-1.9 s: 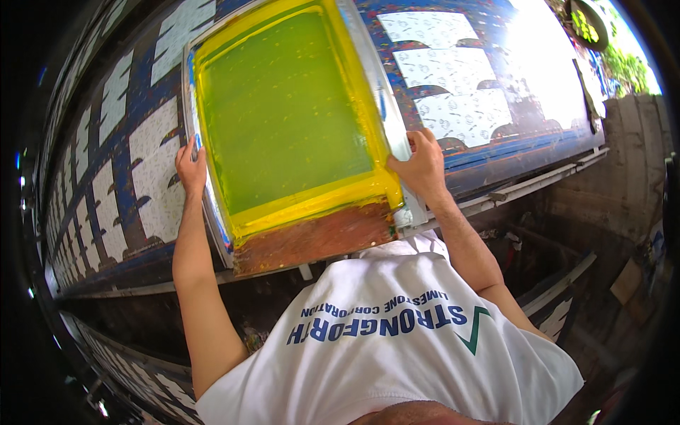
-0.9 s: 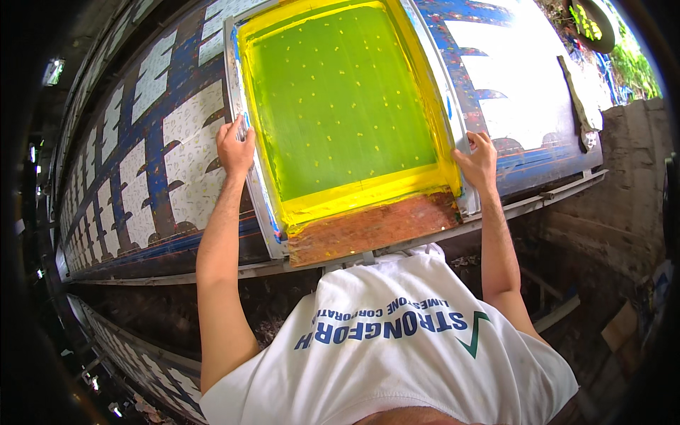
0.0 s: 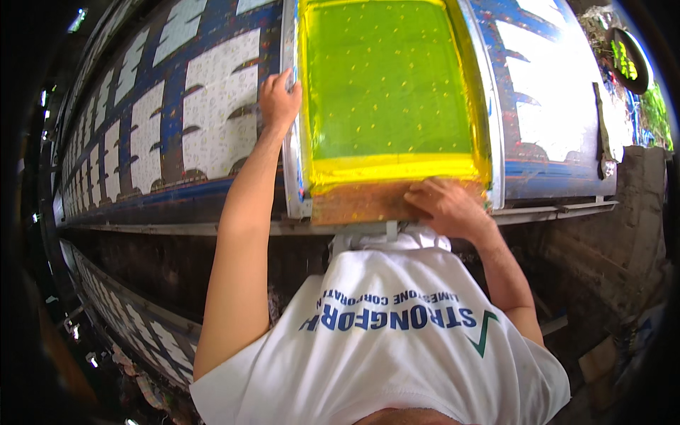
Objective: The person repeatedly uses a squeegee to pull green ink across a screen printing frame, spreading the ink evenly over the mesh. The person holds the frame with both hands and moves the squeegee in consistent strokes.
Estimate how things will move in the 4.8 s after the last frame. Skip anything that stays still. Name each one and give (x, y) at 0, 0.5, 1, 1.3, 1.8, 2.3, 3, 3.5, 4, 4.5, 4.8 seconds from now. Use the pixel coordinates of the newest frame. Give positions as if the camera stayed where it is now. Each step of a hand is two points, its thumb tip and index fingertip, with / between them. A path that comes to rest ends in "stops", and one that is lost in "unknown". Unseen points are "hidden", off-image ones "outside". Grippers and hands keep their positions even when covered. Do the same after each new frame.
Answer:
aluminium screen printing frame with green mesh: (391, 90) (388, 91) (384, 90) (383, 86) (382, 87) (385, 92) (391, 90) (384, 91) (396, 87) (396, 84) (424, 75)
wooden squeegee: (395, 202) (399, 187) (383, 49) (373, 1) outside (391, 92) (402, 180) (401, 200) (389, 196) (393, 201) (419, 198)
left hand: (296, 84)/(289, 70) (301, 76)/(295, 67) (289, 83)/(292, 72) (284, 87)/(289, 75) (285, 88)/(289, 76) (289, 82)/(292, 71) (296, 72)/(292, 70) (283, 74)/(277, 79) (282, 79)/(269, 77) (283, 84)/(271, 76) (293, 70)/(267, 51)
right hand: (425, 214)/(411, 194) (419, 195)/(407, 173) (395, 53)/(390, 47) (380, 0)/outside outside (406, 93)/(402, 88) (423, 182)/(410, 169) (439, 215)/(429, 191) (477, 165)/(495, 147) (484, 169)/(497, 145) (517, 160)/(529, 135)

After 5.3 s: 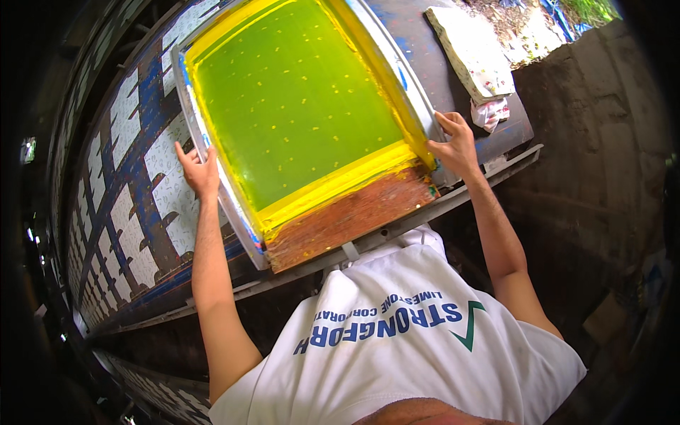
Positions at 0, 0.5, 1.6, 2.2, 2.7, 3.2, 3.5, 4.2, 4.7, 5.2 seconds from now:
aluminium screen printing frame with green mesh: (300, 112) (324, 110) (326, 113) (319, 112) (314, 113) (318, 115) (317, 113) (317, 111) (326, 117) (325, 111)
wooden squeegee: (353, 217) (370, 214) (366, 212) (341, 152) (280, 43) (280, 48) (278, 16) (317, 61) (357, 142) (368, 179)
left hand: (210, 148)/(174, 145) (227, 147)/(199, 139) (241, 136)/(230, 130) (236, 134)/(233, 128) (229, 145)/(228, 136) (228, 148)/(226, 139) (229, 150)/(226, 141) (228, 145)/(226, 137) (232, 137)/(229, 128) (237, 130)/(232, 124)
right hand: (429, 142)/(434, 112) (443, 144)/(446, 116) (400, 213)/(375, 202) (362, 157)/(345, 145) (289, 41)/(288, 37) (290, 43)/(285, 42) (284, 16)/(280, 15) (323, 60)/(326, 58) (373, 145)/(365, 137) (389, 176)/(371, 167)

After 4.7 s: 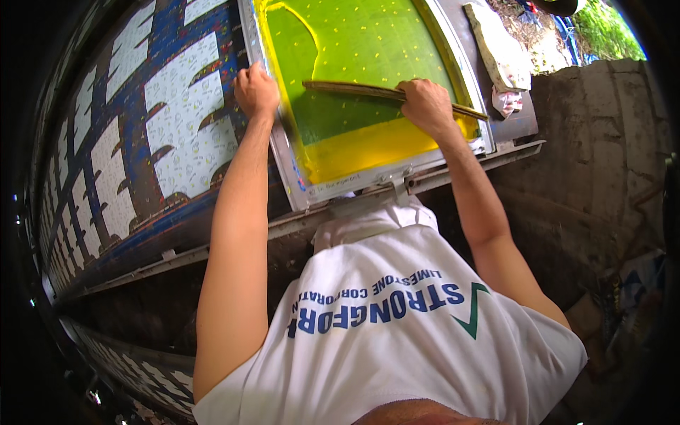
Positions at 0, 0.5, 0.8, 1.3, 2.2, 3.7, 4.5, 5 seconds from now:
aluminium screen printing frame with green mesh: (361, 72) (362, 66) (364, 71) (355, 74) (360, 63) (390, 65) (296, 177) (290, 171)
wooden squeegee: (395, 97) (401, 133) (401, 151) (406, 165) (397, 174) (420, 178) (419, 221) (435, 175)
left hand: (260, 71)/(258, 63) (267, 66)/(261, 60) (270, 67)/(258, 61) (256, 77)/(246, 69) (258, 81)/(246, 73) (277, 66)/(263, 59) (250, 284)/(238, 287) (289, 296)/(280, 303)
right hand: (410, 102)/(403, 95) (422, 133)/(405, 122) (423, 149)/(407, 136) (439, 173)/(423, 148) (462, 109)/(466, 91) (510, 113)/(517, 91) (405, 113)/(385, 81) (384, 81)/(355, 60)

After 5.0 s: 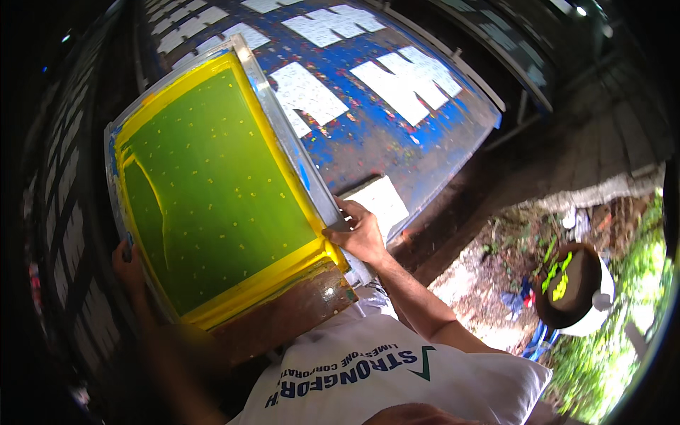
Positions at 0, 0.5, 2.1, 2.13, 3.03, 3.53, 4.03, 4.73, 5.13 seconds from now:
aluminium screen printing frame with green mesh: (221, 197) (248, 198) (482, 72) (484, 71) (491, 57) (507, 65) (506, 63) (510, 52) (510, 53)
wooden squeegee: (285, 319) (342, 287) (505, 145) (506, 142) (520, 106) (538, 107) (538, 103) (537, 87) (536, 86)
left hand: (132, 244)/(125, 238) (168, 266)/(156, 263) (402, 46)/(395, 37) (408, 43)/(400, 35) (453, 43)/(448, 36) (497, 74)/(492, 69) (498, 77)/(494, 71) (512, 55)/(509, 49) (508, 58)/(505, 52)
right hand: (329, 231)/(334, 198) (369, 181)/(364, 157) (530, 121)/(527, 113) (531, 119)/(528, 111) (522, 79)/(517, 72) (527, 74)/(519, 66) (525, 70)/(516, 62) (523, 60)/(515, 54) (524, 59)/(517, 53)

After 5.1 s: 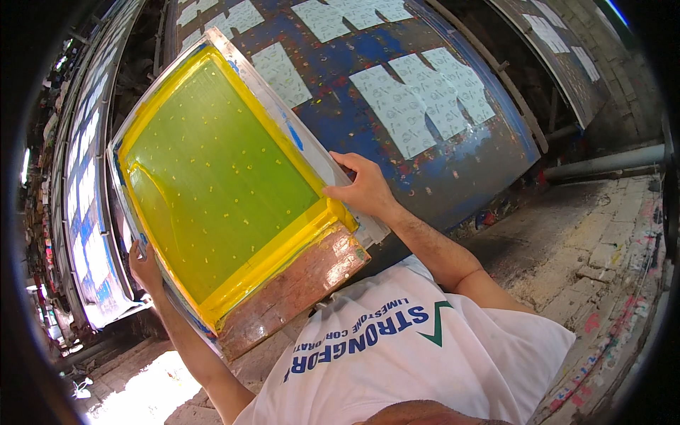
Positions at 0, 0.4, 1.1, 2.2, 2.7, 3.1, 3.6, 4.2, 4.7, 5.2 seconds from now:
aluminium screen printing frame with green mesh: (223, 191) (297, 144) (373, 118) (459, 143) (491, 169) (502, 183) (479, 159) (447, 104) (443, 99) (440, 101)
wooden squeegee: (295, 292) (376, 255) (439, 225) (524, 188) (541, 172) (542, 167) (521, 136) (483, 86) stops
left hand: (147, 244)/(135, 239) (177, 218)/(160, 213) (242, 185)/(224, 181) (406, 261)/(392, 267) (489, 291)/(481, 306) (506, 296)/(502, 312) (489, 266)/(485, 287) (457, 199)/(456, 221) (456, 192)/(456, 214) (453, 192)/(452, 211)
right hand: (329, 189)/(332, 152) (415, 147)/(412, 116) (478, 130)/(473, 104) (513, 112)/(497, 93) (511, 105)/(491, 92) (512, 106)/(492, 94) (474, 81)/(451, 70) (422, 40)/(402, 34) stops

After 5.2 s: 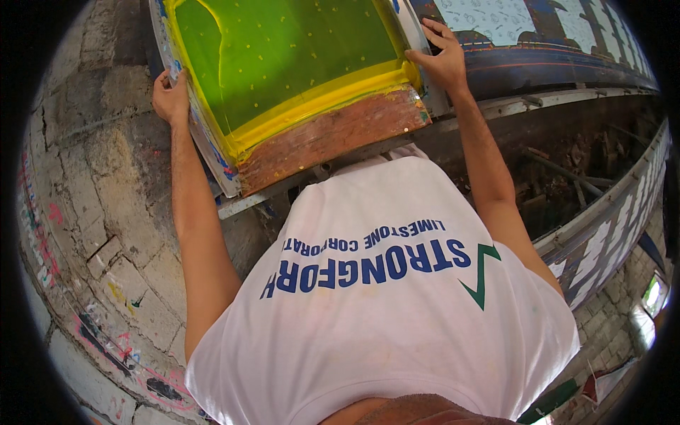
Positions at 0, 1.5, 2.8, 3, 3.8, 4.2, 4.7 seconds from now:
aluminium screen printing frame with green mesh: (292, 53) (297, 42) (284, 35) (283, 33) (278, 33) stops
wooden squeegee: (334, 138) (324, 141) (303, 80) (282, 24) outside outside outside
left hand: (184, 71)/(168, 72) (187, 70)/(185, 61) (198, 70)/(194, 55) (195, 76)/(192, 58) (189, 85)/(188, 66) stops
right hand: (409, 51)/(419, 25) (355, 146)/(332, 132) (323, 85)/(303, 67) (295, 28)/(289, 19) outside outside outside

